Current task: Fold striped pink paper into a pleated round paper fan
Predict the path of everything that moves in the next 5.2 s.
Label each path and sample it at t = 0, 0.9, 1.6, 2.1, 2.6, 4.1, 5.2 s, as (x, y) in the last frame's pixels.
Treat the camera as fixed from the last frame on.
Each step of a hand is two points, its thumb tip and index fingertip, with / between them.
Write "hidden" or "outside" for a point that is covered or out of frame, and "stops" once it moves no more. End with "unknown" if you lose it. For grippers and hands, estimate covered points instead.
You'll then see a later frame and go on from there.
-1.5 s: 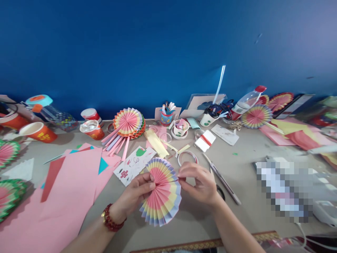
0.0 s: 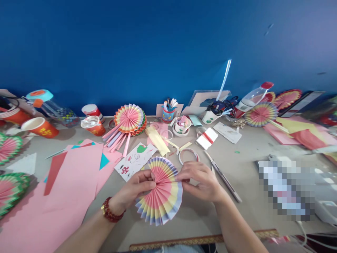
striped pink pleated paper fan: (160, 190) (159, 186) (158, 182) (157, 179) (158, 178) (161, 183) (159, 176)
left hand: (156, 184)/(156, 182) (155, 182)/(156, 178) (157, 178)/(153, 178) (155, 175)/(153, 176) (157, 174)/(153, 176) (163, 182)/(160, 180) (155, 174)/(152, 174)
right hand: (182, 180)/(176, 181) (183, 187)/(180, 189) (182, 190)/(177, 193) (177, 182)/(172, 177) (176, 178)/(171, 180) (168, 180)/(166, 185) (179, 175)/(177, 174)

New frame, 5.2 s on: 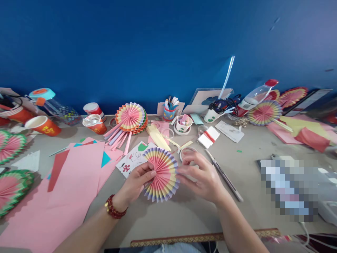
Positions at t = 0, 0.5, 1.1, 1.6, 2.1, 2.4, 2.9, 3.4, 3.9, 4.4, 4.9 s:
striped pink pleated paper fan: (160, 174) (160, 173) (160, 172) (159, 179) (153, 174) (153, 172) (146, 167) (144, 177) (146, 179) (147, 179) (148, 189)
thin white tape roll: (189, 156) (189, 156) (189, 156) (189, 156) (189, 156) (189, 156) (189, 156) (189, 156) (192, 156) (171, 179) (170, 174)
left hand: (156, 172)/(153, 172) (155, 171)/(153, 171) (155, 171)/(155, 169) (156, 173)/(160, 172) (147, 165)/(153, 166) (152, 171)/(153, 172) (151, 166)/(152, 168) (148, 163)/(152, 169) (153, 168)/(153, 175) (155, 174)/(159, 179) (161, 185)/(164, 189)
right hand: (180, 173)/(178, 172) (178, 172)/(174, 172) (179, 166)/(175, 154) (176, 175)/(171, 162) (167, 188)/(163, 178) (158, 199)/(154, 195) (154, 198)/(147, 191) (180, 185)/(171, 177) (200, 160)/(198, 163) (181, 169)/(180, 174) (182, 161)/(177, 161)

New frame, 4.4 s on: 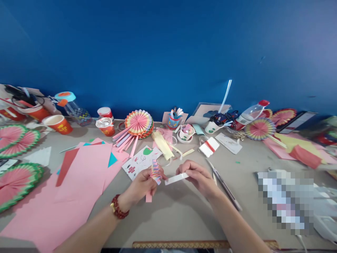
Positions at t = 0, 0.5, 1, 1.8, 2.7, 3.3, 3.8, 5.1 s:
striped pink pleated paper fan: (153, 179) (155, 188) (158, 189) (153, 185) (162, 194) (161, 194) (158, 188) (155, 179)
thin white tape roll: (177, 179) (176, 175) (169, 170) (170, 175) (166, 168) (166, 169) (163, 166) (173, 177)
left hand: (161, 175)/(165, 180) (167, 184)/(169, 189) (163, 181)/(167, 185) (158, 177)/(165, 173) (163, 184)/(169, 183) (163, 184)/(169, 182) (161, 180)/(166, 180) (163, 177)/(167, 169)
right hand: (186, 170)/(185, 176) (187, 165)/(181, 165) (180, 175)/(178, 165) (178, 179)/(174, 174) (178, 175)/(179, 169) (181, 173)/(183, 174) (181, 173)/(181, 174) (178, 178)/(182, 151)

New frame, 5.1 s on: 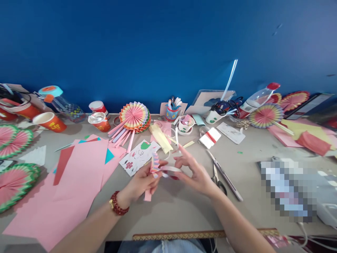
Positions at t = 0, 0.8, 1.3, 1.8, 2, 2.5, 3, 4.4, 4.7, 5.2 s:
striped pink pleated paper fan: (152, 175) (157, 189) (156, 191) (157, 191) (157, 190) (160, 191) (160, 191) (161, 189) (162, 186) (162, 185)
thin white tape roll: (170, 171) (177, 170) (176, 170) (187, 163) (190, 159) stops
short strip of white tape: (177, 136) (171, 136) (178, 133) (173, 166) (170, 181) (168, 177) (167, 177) (165, 176) stops
left hand: (160, 172)/(165, 164) (164, 178)/(173, 185) (165, 178)/(173, 169) unknown
right hand: (176, 173)/(180, 145) (166, 180)/(175, 144) (175, 169)/(181, 141) (183, 163)/(183, 157) (180, 173)/(183, 174) (171, 173)/(175, 171) (169, 172)/(174, 171) (171, 170)/(171, 172) stops

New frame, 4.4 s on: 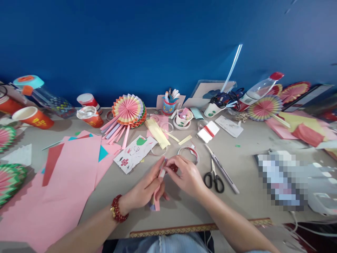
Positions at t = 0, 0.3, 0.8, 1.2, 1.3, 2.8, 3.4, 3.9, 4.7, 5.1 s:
right hand: (168, 167)/(169, 169) (168, 166)/(168, 167) (168, 167)/(166, 168) (169, 164)/(167, 165) (169, 163)/(167, 165) (170, 165)/(168, 167) (169, 164)/(168, 167) (169, 164)/(168, 168) (169, 167)/(166, 165) (169, 169)/(170, 146)

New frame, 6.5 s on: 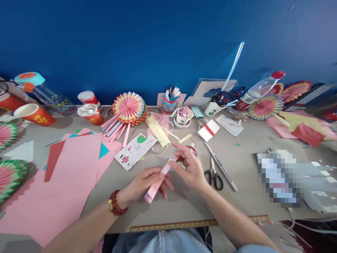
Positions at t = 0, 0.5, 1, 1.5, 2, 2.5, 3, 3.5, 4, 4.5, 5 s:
short strip of white tape: (166, 169) (167, 169) (164, 162) (163, 156) (161, 156) stops
left hand: (165, 174)/(171, 179) (165, 176)/(168, 184) (164, 171)/(165, 181) (165, 177)/(165, 182) (164, 179)/(159, 183) (164, 180)/(160, 183) (166, 181)/(162, 185) stops
right hand: (172, 161)/(174, 144) (173, 158)/(172, 149) (168, 172)/(162, 173) (167, 170)/(162, 171) (166, 170)/(162, 170) (166, 171)/(162, 170) (166, 173)/(162, 171) (166, 172)/(162, 172) (167, 172)/(162, 171) (168, 170)/(163, 169) (167, 172)/(164, 173)

